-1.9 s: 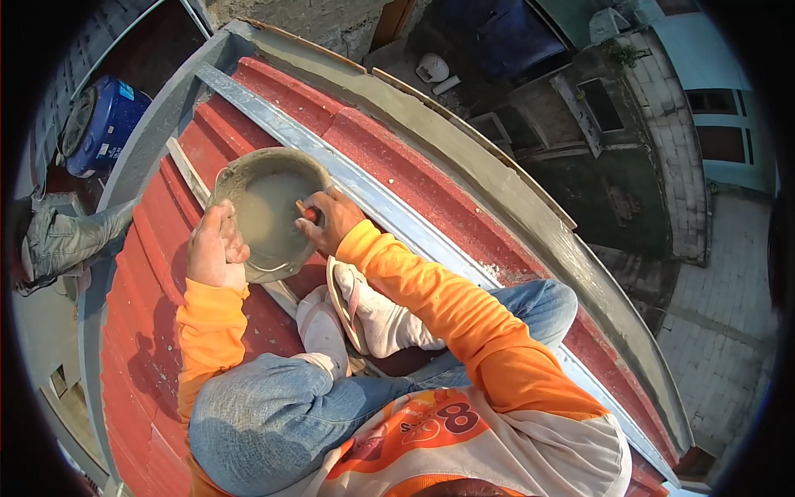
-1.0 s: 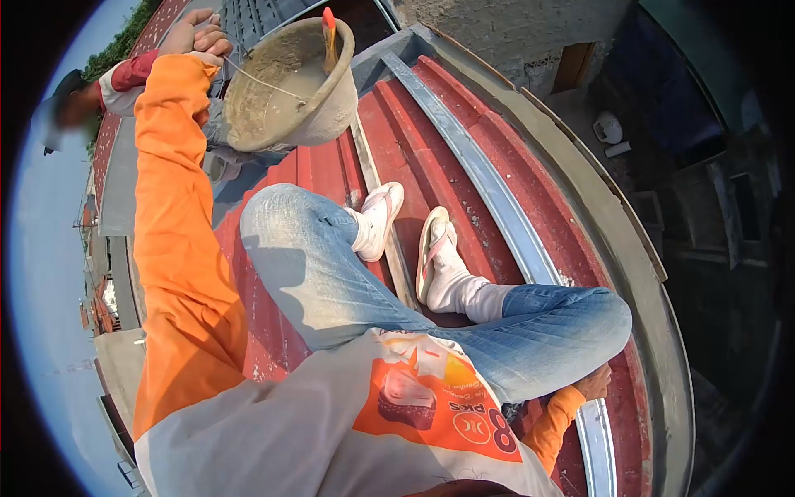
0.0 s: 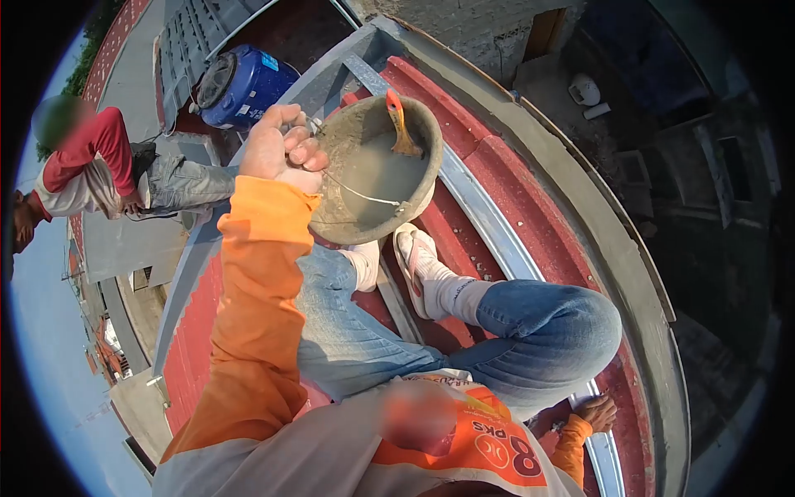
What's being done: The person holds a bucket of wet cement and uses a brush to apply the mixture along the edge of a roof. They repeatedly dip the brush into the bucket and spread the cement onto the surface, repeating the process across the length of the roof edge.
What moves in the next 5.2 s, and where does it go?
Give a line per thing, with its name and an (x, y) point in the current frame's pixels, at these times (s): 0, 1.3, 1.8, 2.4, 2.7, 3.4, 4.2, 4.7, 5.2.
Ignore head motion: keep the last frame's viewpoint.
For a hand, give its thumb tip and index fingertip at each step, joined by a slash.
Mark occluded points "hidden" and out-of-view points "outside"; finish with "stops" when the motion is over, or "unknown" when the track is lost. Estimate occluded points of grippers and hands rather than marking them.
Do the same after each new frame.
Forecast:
cement-coated bucket with wire handle: (373, 170) (388, 92) (368, 84) (335, 86) (324, 87) (334, 91) (341, 90) (344, 93) (351, 95)
wooden brush with red-tipped handle: (400, 124) (418, 74) (394, 72) (367, 92) (357, 93) (447, 78) (501, 89) (504, 101) (486, 79)
left hand: (301, 105)/(296, 121) (360, 30)/(359, 38) (355, 48)/(353, 55) (332, 72)/(333, 79) (317, 72)/(320, 79) (321, 83)/(322, 88) (328, 81)/(329, 87) stops
right hand: (605, 395)/(606, 400) (606, 403)/(608, 404) (526, 159)/(529, 158) (367, 95)/(376, 94) (360, 94)/(366, 92) (467, 77)/(465, 81) (507, 94)/(508, 90) (510, 112)/(509, 106) (493, 90)/(493, 85)

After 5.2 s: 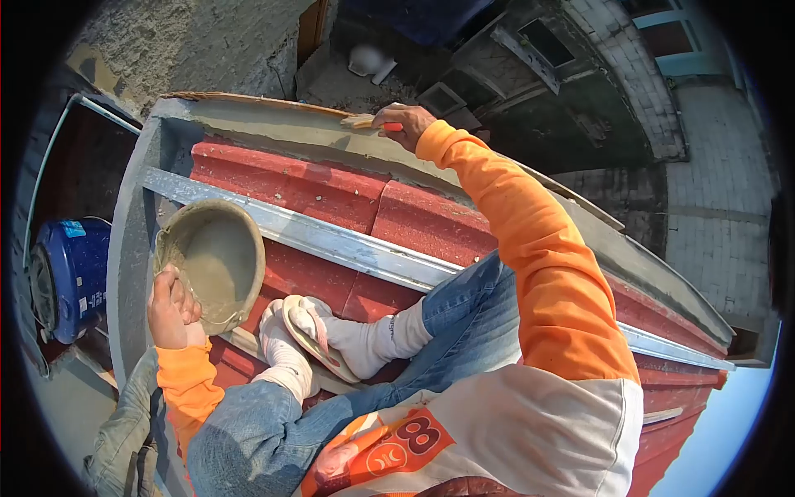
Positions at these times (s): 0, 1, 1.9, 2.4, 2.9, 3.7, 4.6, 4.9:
cement-coated bucket with wire handle: (210, 266) (207, 264) (187, 273) (197, 269) (205, 268) (211, 267) (208, 269) (198, 272)
wooden brush with red-tipped handle: (370, 123) (230, 265) (353, 129) (364, 115) (485, 168) (536, 188) (419, 121) (519, 210)
right hand: (388, 134)/(384, 127) (231, 264)/(234, 254) (376, 112)/(376, 117) (386, 98)/(385, 105) (505, 151)/(503, 157) (559, 175)/(557, 179) (412, 105)/(432, 107) (515, 207)/(518, 199)

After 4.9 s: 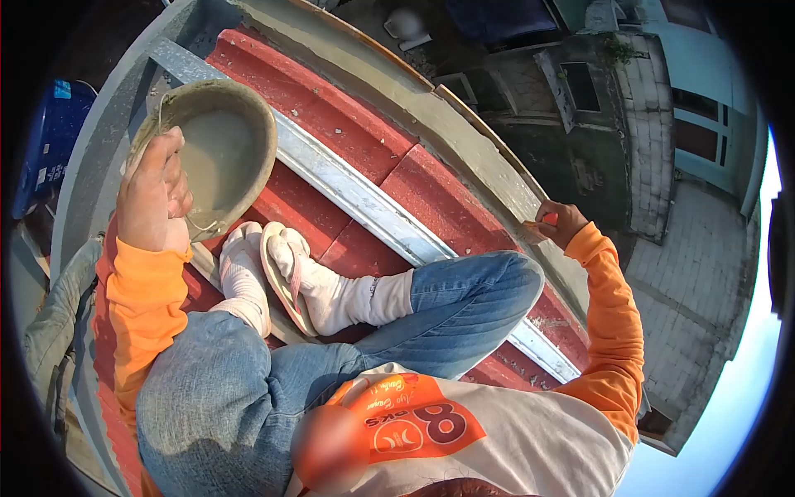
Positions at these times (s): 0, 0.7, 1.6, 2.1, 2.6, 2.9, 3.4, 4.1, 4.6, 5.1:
cement-coated bucket with wire handle: (205, 158) (166, 167) (163, 167) (183, 162) (165, 164) (173, 165) (209, 149) (201, 156) (178, 163) (184, 152)
wooden brush with red-tipped handle: (538, 225) (308, 47) (314, 73) (507, 221) (335, 58) (476, 152) (238, 129) (261, 141) (363, 46) (488, 159)
left hand: (169, 130)/(174, 144) (157, 136)/(153, 167) (161, 136)/(155, 163) (173, 130)/(170, 154) (164, 137)/(156, 164) (167, 133)/(164, 159) (178, 129)/(183, 147) (178, 135)/(182, 150) (166, 138)/(165, 158) (175, 125)/(176, 145)
right hand: (536, 221)/(541, 215) (320, 51)/(319, 44) (336, 85)/(322, 85) (518, 228)/(507, 226) (360, 65)/(351, 60) (500, 167)/(493, 162) (265, 149)/(259, 134) (273, 166)/(274, 153) (390, 38)/(390, 45) (507, 151)/(507, 155)

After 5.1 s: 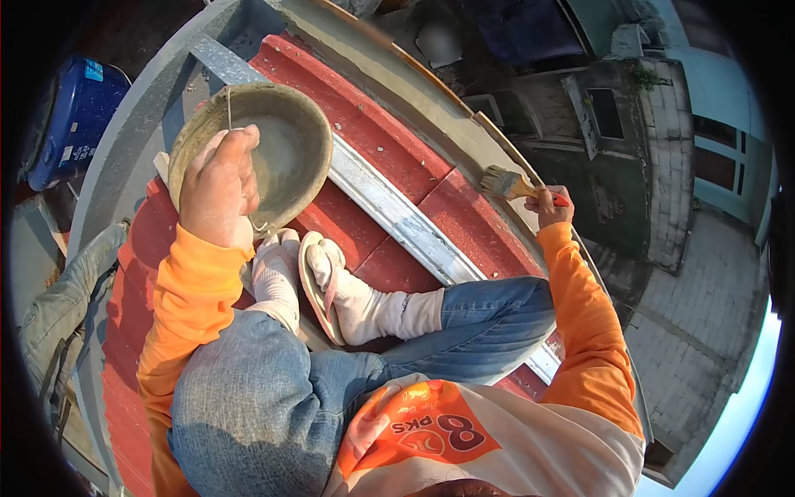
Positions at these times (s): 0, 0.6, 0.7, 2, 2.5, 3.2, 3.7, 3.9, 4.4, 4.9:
cement-coated bucket with wire handle: (253, 157) (260, 161) (264, 158) (279, 155) (283, 158) (301, 180) (395, 238) (392, 259) (216, 263) (101, 193)
wooden brush with red-tipped handle: (522, 189) (422, 94) (465, 127) (549, 235) (456, 99) (632, 302) (528, 294) (376, 276) (251, 306) (113, 194)
left hand: (246, 128)/(246, 148) (240, 130)/(237, 151) (242, 125)/(244, 142) (253, 120)/(259, 136) (242, 125)/(248, 141) (226, 105)/(232, 130) (202, 53)/(215, 188) unknown
right hand: (540, 182)/(540, 186) (440, 88)/(441, 92) (480, 122)/(481, 127) (558, 238)/(560, 234) (480, 97)/(479, 100) (644, 305)/(639, 305) (414, 295)/(426, 267) (598, 332)/(610, 319) (512, 314)/(522, 310) (520, 304)/(522, 307)

